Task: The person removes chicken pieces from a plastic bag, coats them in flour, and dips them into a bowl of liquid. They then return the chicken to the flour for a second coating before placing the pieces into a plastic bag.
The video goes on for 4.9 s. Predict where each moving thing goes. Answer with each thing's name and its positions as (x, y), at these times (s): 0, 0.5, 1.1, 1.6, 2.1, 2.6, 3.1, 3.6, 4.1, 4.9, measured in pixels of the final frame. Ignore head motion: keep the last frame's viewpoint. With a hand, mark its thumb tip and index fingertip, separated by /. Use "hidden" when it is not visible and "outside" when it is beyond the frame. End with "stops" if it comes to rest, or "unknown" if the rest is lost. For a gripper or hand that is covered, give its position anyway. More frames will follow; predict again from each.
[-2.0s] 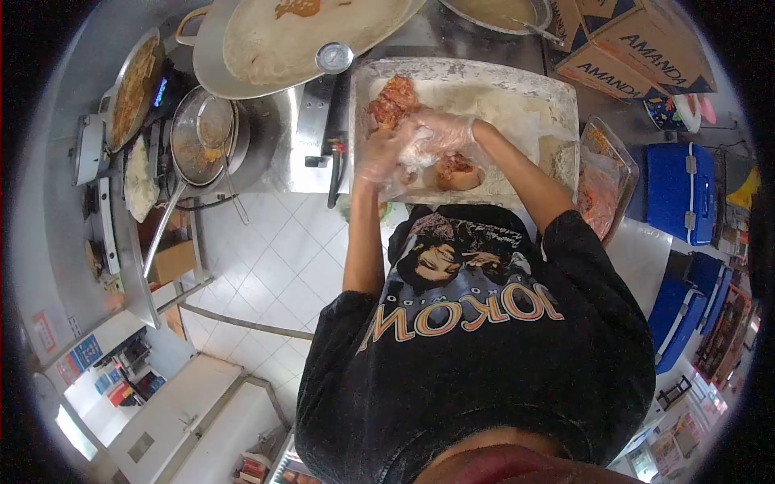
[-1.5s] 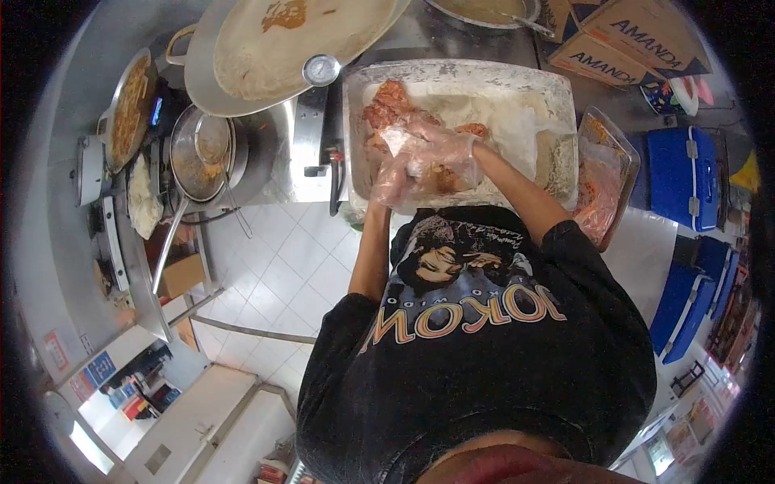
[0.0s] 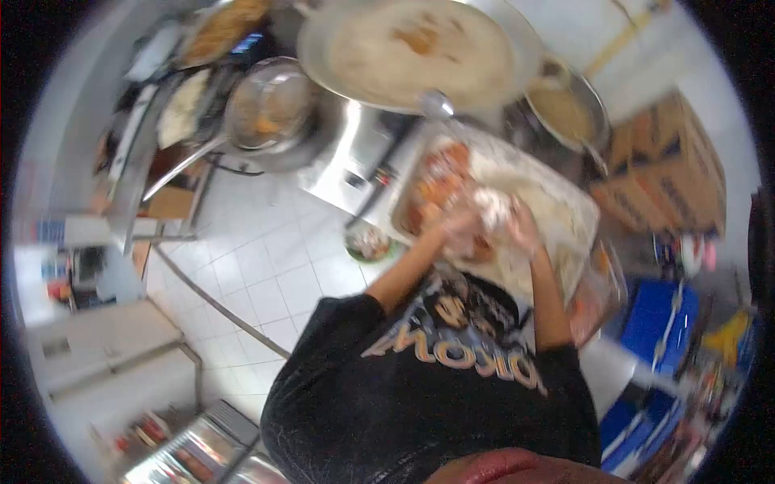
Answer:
flour-dusted raw chicken piece: (489, 208) (473, 210) (473, 182) (473, 195) (473, 195) (473, 195) (473, 195) (473, 195) hidden hidden
raw chicken piece with skin: (476, 249) (476, 249) (476, 249) (479, 236) (506, 217) (508, 215) (522, 213) (501, 204) (483, 200) (496, 184)
small raw chicken piece: hidden hidden hidden hidden hidden (556, 214) (545, 210) (532, 207) (518, 203) (518, 203)
plump raw chicken piece: hidden hidden hidden hidden (429, 218) (429, 218) (429, 218) (429, 218) (429, 218) (462, 209)
left hand: (490, 206)/(496, 204) (478, 207)/(483, 208) (475, 195)/(469, 192) (469, 210)/(465, 194) (495, 201)/(502, 208) (510, 200)/(515, 202) (514, 203)/(533, 210) (492, 210)/(493, 207) (475, 206)/(477, 194) (466, 205)/(444, 172)
right hand: (499, 213)/(504, 192) (482, 214)/(477, 201) (489, 188)/(490, 167) (475, 247)/(484, 225) (504, 210)/(512, 207) (578, 211)/(567, 202) (524, 203)/(537, 192) (498, 222)/(500, 198) (474, 216)/(479, 194) (471, 221)/(480, 201)

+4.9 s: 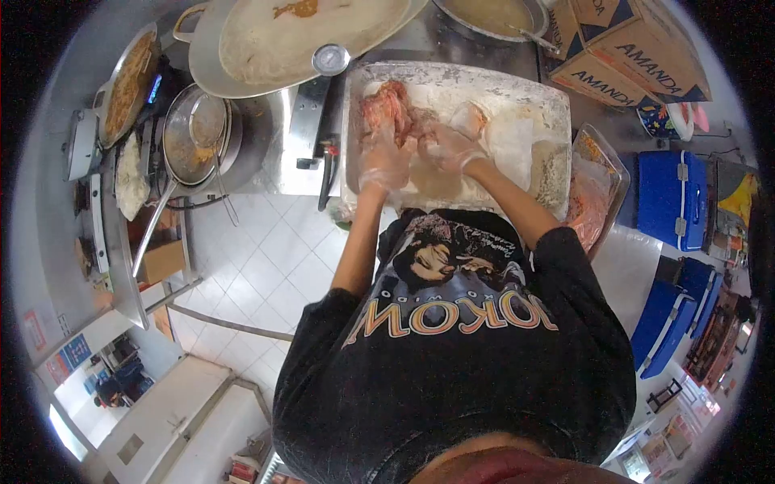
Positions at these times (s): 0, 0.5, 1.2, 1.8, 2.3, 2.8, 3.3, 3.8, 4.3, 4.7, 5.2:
small raw chicken piece: (470, 120) (470, 120) (470, 120) (470, 120) (456, 115) (457, 143) (462, 139) (450, 153) (427, 139) (430, 143) (467, 156)
plump raw chicken piece: (417, 147) (436, 135) (427, 137) (415, 126) (409, 148) stops
clear plastic bag: (511, 145) (511, 145) (511, 145) (511, 145) (511, 145) (511, 145) (511, 145) (511, 145) (511, 145) (535, 147) (518, 128)
left hand: (417, 143)/(381, 119) (437, 146)/(447, 144) (426, 143)/(429, 139) (424, 145)/(419, 155) (431, 158)/(411, 145) (442, 127)/(459, 127) (445, 129)/(458, 125) (446, 155)/(457, 147) (425, 145)/(418, 129) (441, 152)/(433, 135) (470, 170)/(473, 149)
right hand: (435, 155)/(436, 131) (453, 145)/(454, 122) (441, 148)/(442, 125) (445, 141)/(440, 126) (454, 121)/(446, 109) (454, 156)/(457, 130) (466, 148)/(471, 132) (462, 158)/(453, 130) (435, 150)/(429, 128) (511, 137)/(533, 112) (537, 118)/(536, 104)

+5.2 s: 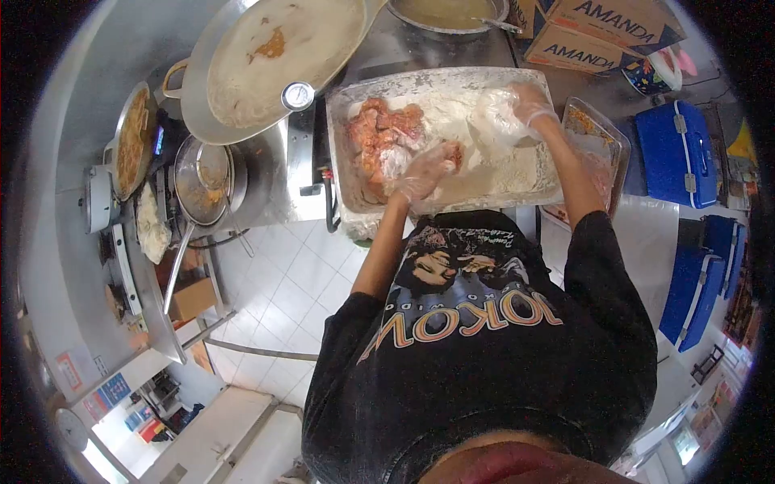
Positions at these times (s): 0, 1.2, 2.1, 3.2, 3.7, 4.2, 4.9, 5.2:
small raw chicken piece: (448, 156) (463, 135) (463, 135) hidden hidden hidden hidden hidden
bunch of marinated chicken pieces: (369, 132) (369, 132) (369, 132) (443, 130) (443, 129) (447, 134) (448, 131) (439, 126)
clear plastic bag: (499, 117) hidden (538, 100) (523, 90) stops
left hand: (454, 169)/(454, 148) (476, 188)/(487, 173) (407, 168)/(389, 176) (405, 124)/(395, 125) (404, 109)/(405, 115) (423, 104)/(433, 105) (405, 136)/(391, 140) (423, 125)/(412, 123)
right hand: (513, 103)/(510, 89) (499, 139)/(504, 124) (531, 108)/(533, 91) (458, 89)/(461, 84) (458, 80)/(454, 88) (472, 103)/(468, 103) (485, 114)/(483, 102) (451, 111)/(452, 107)

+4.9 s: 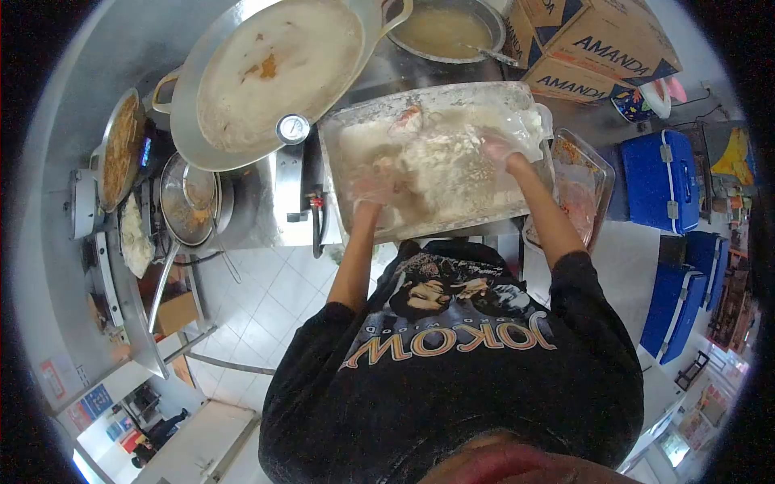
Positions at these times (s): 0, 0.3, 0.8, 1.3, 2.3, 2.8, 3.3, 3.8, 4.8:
bunch of marinated chicken pieces: (438, 163) (428, 157) (427, 142) (433, 154) (439, 149) (433, 154) (428, 150) (441, 168) (427, 155)
left hand: (395, 166)/(380, 169) (414, 157)/(402, 153) (399, 114)/(412, 120) (394, 146)/(401, 148) (401, 137)/(394, 144) (414, 145)/(421, 150) (411, 155)/(410, 165) (418, 162)/(425, 172) (397, 128)/(379, 135)
right hand: (476, 148)/(474, 135) (441, 142)/(442, 136) (442, 112)/(441, 115) (432, 126)/(424, 126) (449, 119)/(448, 113) (446, 131)/(441, 132) (443, 128)/(440, 130) (459, 154)/(456, 159) (408, 125)/(410, 119)

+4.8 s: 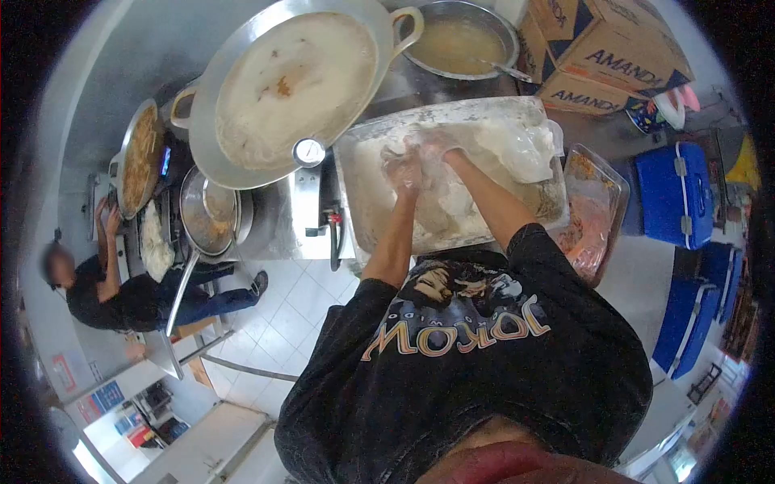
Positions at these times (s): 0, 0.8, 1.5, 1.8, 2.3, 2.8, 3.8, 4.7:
bunch of marinated chicken pieces: (442, 173) (448, 191) (456, 173) (448, 174) (445, 189) (447, 174) (437, 179) (458, 171)
left hand: (413, 146)/(395, 152) (421, 178)/(418, 178) (432, 186)/(423, 183) (429, 178)/(426, 172) (421, 222)/(411, 213) (432, 170)/(424, 160) (404, 143)/(402, 144) (420, 171)/(422, 161)
right hand: (423, 143)/(426, 137) (461, 162)/(461, 154) (466, 164)/(461, 152) (463, 150)/(448, 150) (465, 190)/(473, 183) (456, 155)/(459, 142) (424, 137)/(427, 131) (457, 146)/(463, 136)

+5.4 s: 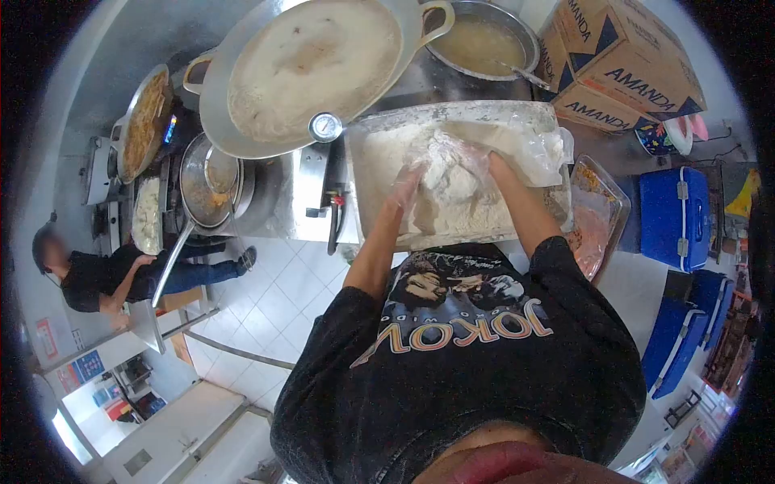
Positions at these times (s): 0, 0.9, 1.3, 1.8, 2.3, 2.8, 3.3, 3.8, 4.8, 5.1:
bunch of marinated chicken pieces: (451, 173) (451, 182) (456, 184) (451, 181) (458, 191) (462, 171) (459, 161) (452, 176) stops
left hand: (425, 160)/(426, 160) (413, 173)/(407, 168) (437, 164)/(449, 169) (448, 198)/(446, 197) (437, 176)/(447, 174) (428, 165)/(438, 163) (430, 156)/(441, 150) (460, 202)/(464, 195) (427, 159)/(420, 153) (435, 158)/(430, 151)
right hand: (454, 149)/(450, 144) (469, 139)/(474, 128) (457, 155)/(458, 154) (463, 180)/(462, 176) (493, 196)/(488, 180) (495, 178)/(492, 164) (472, 154)/(471, 141) (472, 184)/(468, 183) (463, 138)/(465, 139) (449, 143)/(452, 136)

